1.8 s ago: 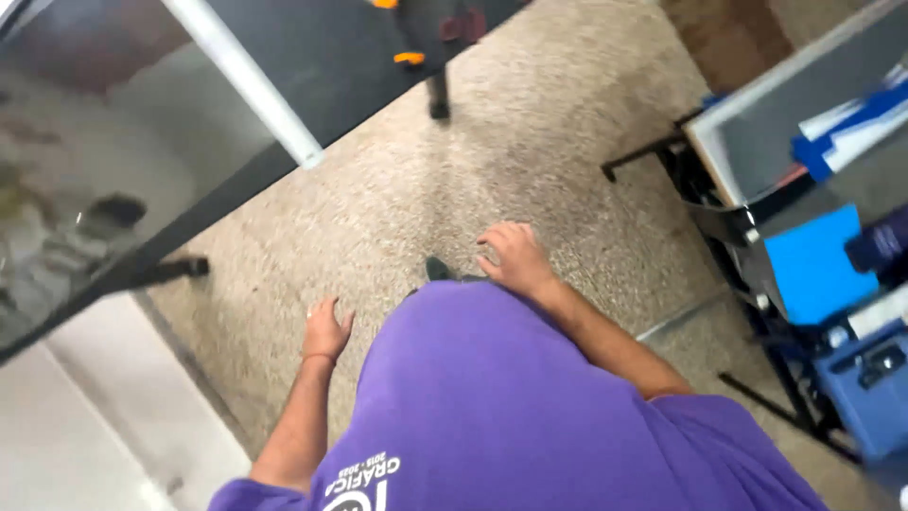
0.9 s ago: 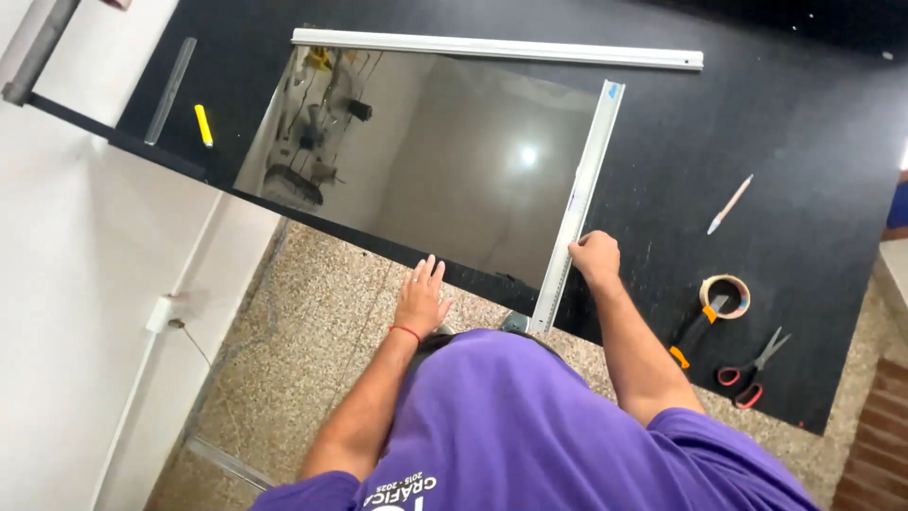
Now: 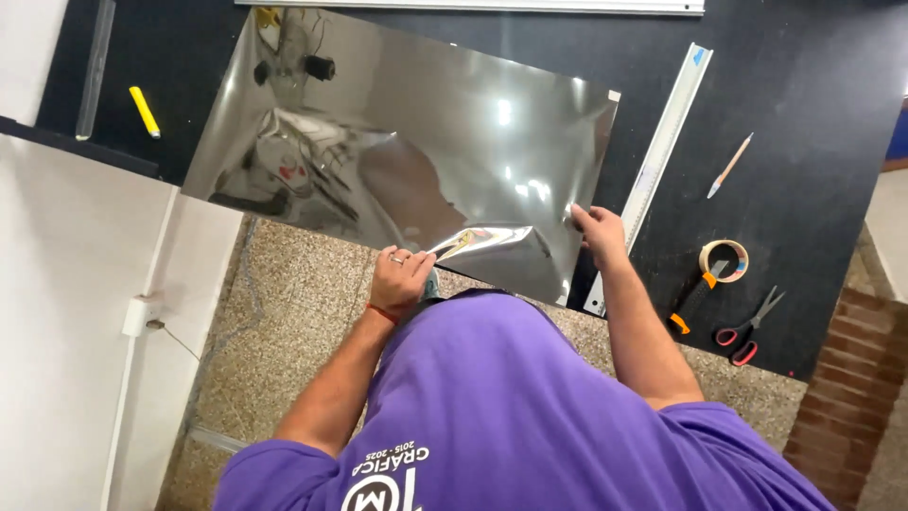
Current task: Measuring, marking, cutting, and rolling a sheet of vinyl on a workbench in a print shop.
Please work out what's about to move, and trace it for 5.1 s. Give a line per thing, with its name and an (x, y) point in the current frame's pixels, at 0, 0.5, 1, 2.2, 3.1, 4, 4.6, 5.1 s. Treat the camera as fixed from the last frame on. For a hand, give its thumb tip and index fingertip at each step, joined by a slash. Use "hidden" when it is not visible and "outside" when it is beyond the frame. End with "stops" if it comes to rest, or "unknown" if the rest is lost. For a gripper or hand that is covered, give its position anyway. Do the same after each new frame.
dark reflective vinyl sheet: (409, 153) (447, 166) (500, 168) (518, 120) (472, 138) (504, 87) stops
left hand: (423, 263)/(433, 258) (343, 227)/(314, 256) (315, 222)/(301, 227) (450, 160)/(452, 121) (508, 247)/(528, 221) (517, 260)/(545, 232) stops
right hand: (575, 203)/(584, 211) (634, 210)/(641, 197) (682, 210)/(689, 199) (492, 243)/(499, 247) (550, 264)/(552, 258) (549, 266)/(552, 267) (551, 267)/(555, 267) (557, 277)/(560, 274)

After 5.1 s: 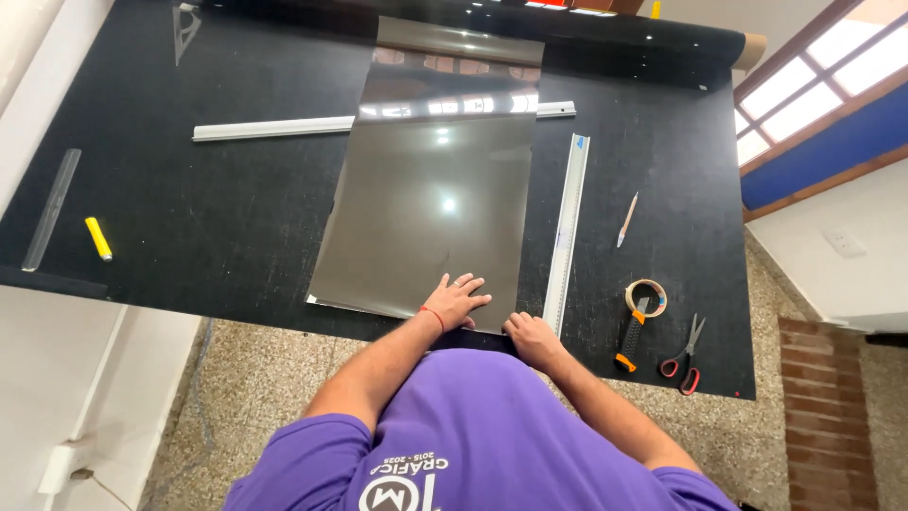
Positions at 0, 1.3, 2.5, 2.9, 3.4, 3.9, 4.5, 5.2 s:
dark reflective vinyl sheet: (436, 182) (450, 216) (433, 186) (433, 189) (432, 185) (432, 187) (430, 183) (404, 163)
left hand: (471, 328)/(491, 299) (319, 295)/(317, 293) (315, 287)/(307, 291) (309, 284)/(310, 288) (302, 290)/(304, 295) (305, 287)/(307, 291) (294, 303)/(301, 299) (255, 236)/(259, 240)
right hand: (508, 336)/(511, 333) (330, 299)/(325, 278) (317, 296)/(308, 263) (316, 300)/(308, 267) (316, 300)/(308, 270) (316, 302)/(305, 268) (312, 300)/(305, 268) (274, 256)/(280, 250)

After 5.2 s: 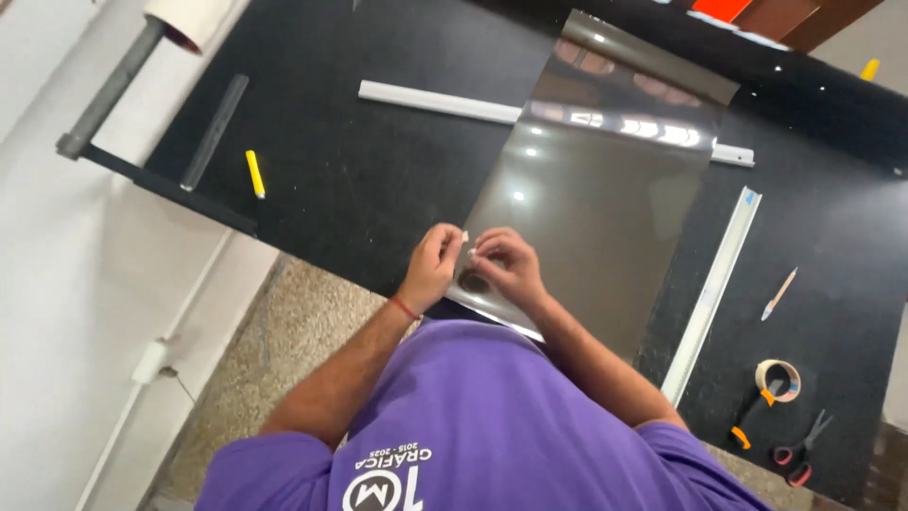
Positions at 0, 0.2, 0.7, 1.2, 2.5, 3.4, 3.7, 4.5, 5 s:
dark reflective vinyl sheet: (596, 192) (597, 198) (597, 198) (597, 198) (568, 231) (575, 215) (576, 205) (589, 191) (585, 201)
small crumpled tape scrap: (467, 238) (490, 234) (509, 254) (539, 309) hidden hidden (320, 117) stops
left hand: (459, 240)/(459, 243) (478, 229)/(479, 236) (515, 251)/(512, 256) (568, 303)/(569, 306) (482, 336)/(483, 329) (392, 181)/(381, 185) (360, 174)/(355, 164) (536, 313)/(534, 294) (522, 316)/(532, 307)
right hand: (471, 263)/(477, 258) (494, 245)/(502, 242) (514, 253)/(516, 248) (556, 305)/(555, 302) (569, 359)/(568, 343) (589, 316)/(589, 308) (587, 307)/(586, 301) (561, 313)/(563, 299) (560, 330)/(559, 314)

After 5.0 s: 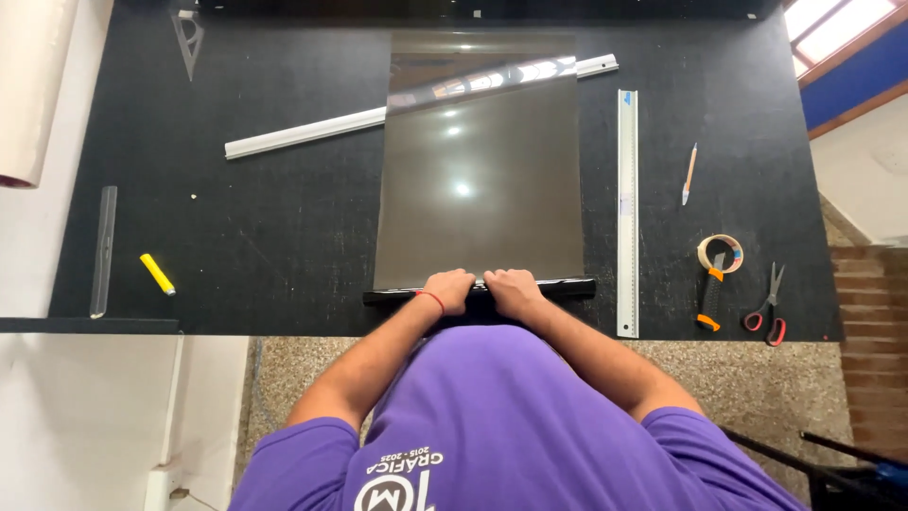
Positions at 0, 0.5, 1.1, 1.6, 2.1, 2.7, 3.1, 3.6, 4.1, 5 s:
dark reflective vinyl sheet: (482, 170) (481, 194) (489, 186) (477, 179) (477, 179) (477, 179) (477, 179) (477, 179) (477, 179) (489, 208)
roll of masking tape: (719, 254) (719, 254) (704, 246) (557, 228) (415, 283) (384, 292) (460, 280) (489, 270) (500, 279) (677, 259)
left hand: (461, 302)/(469, 289) (469, 331)/(475, 285) (494, 303)/(491, 269) (513, 264)/(506, 231) (415, 276)/(412, 280) (391, 289)/(368, 278) (446, 284)/(442, 287) (345, 293)/(332, 290) (336, 330)/(313, 338) (432, 326)/(433, 310)
right hand: (498, 300)/(492, 287) (660, 263)/(677, 249) (683, 257)/(695, 251) (557, 247)/(560, 232) (427, 298)/(413, 269) (400, 297)/(399, 296) (458, 293)/(456, 284) (479, 292)/(478, 292) (497, 296)/(494, 292) (541, 298)/(535, 279)

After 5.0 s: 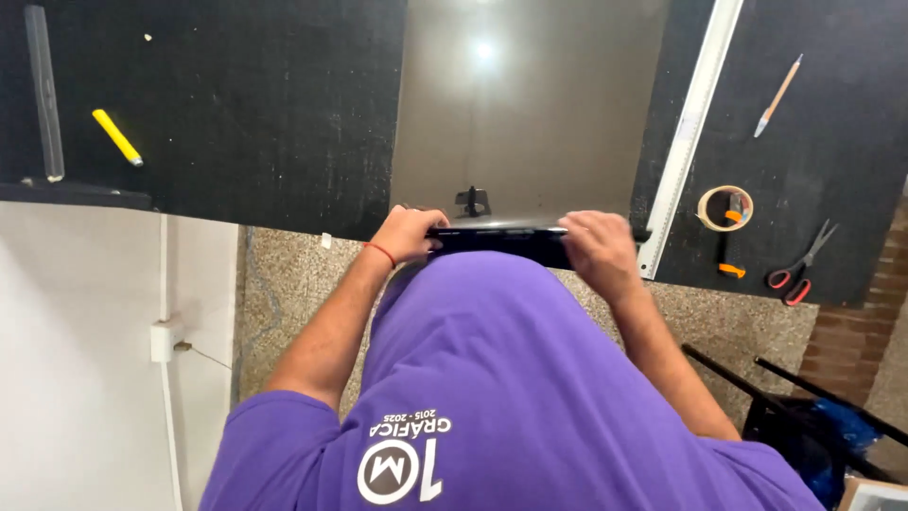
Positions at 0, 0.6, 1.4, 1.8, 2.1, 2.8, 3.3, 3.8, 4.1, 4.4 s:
dark reflective vinyl sheet: (525, 121) (530, 65) (525, 74) (529, 71) (531, 64) (529, 96) (523, 103) (524, 83) (518, 88) (518, 99)
left hand: (440, 246)/(442, 229) (459, 228)/(446, 195) (481, 211)/(487, 203) (486, 194)/(492, 191) (488, 196)/(491, 197) (489, 178)/(497, 175) (488, 190)/(496, 180) (485, 204)/(492, 191) stops
right hand: (565, 236)/(563, 217) (510, 235)/(514, 209) (512, 226)/(510, 209) (513, 221)/(509, 201) (514, 218)/(510, 197) (522, 202)/(522, 184) (521, 199)/(524, 186) (522, 200)/(519, 188) (516, 211)/(515, 195) (519, 210)/(514, 195)

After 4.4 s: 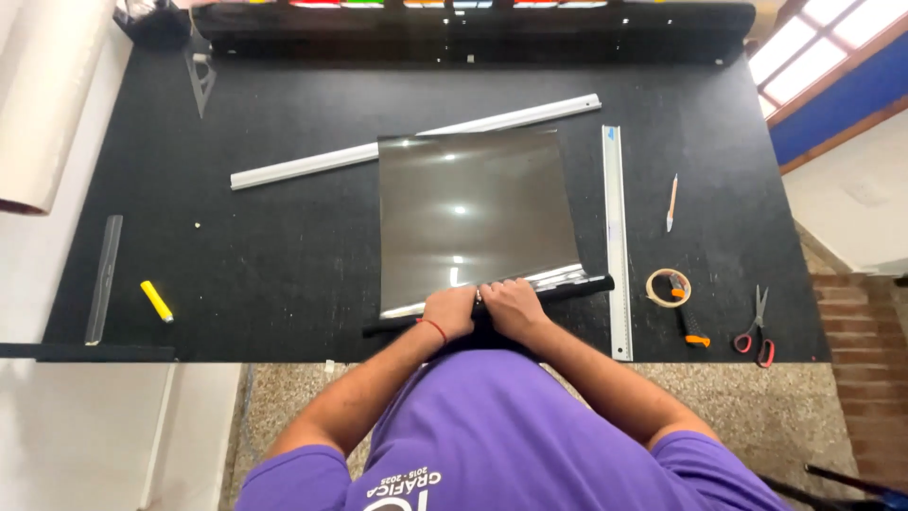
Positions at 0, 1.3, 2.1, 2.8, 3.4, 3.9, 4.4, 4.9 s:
dark reflective vinyl sheet: (480, 227) (475, 246) (474, 259) (469, 282) (475, 278) (474, 290) (466, 300) (468, 296)
left hand: (469, 314)/(469, 303) (465, 311)/(467, 296) (465, 300)/(466, 289) (466, 286)/(461, 288) (463, 302)/(467, 287) (458, 301)/(460, 289) (457, 295)/(455, 291) (458, 297)/(452, 287)
right hand: (497, 311)/(490, 299) (495, 311)/(488, 296) (500, 299)/(496, 291) (493, 306)/(488, 286) (496, 309)/(493, 286) (492, 307)/(490, 289) (482, 315)/(483, 292) (484, 295)/(484, 286)

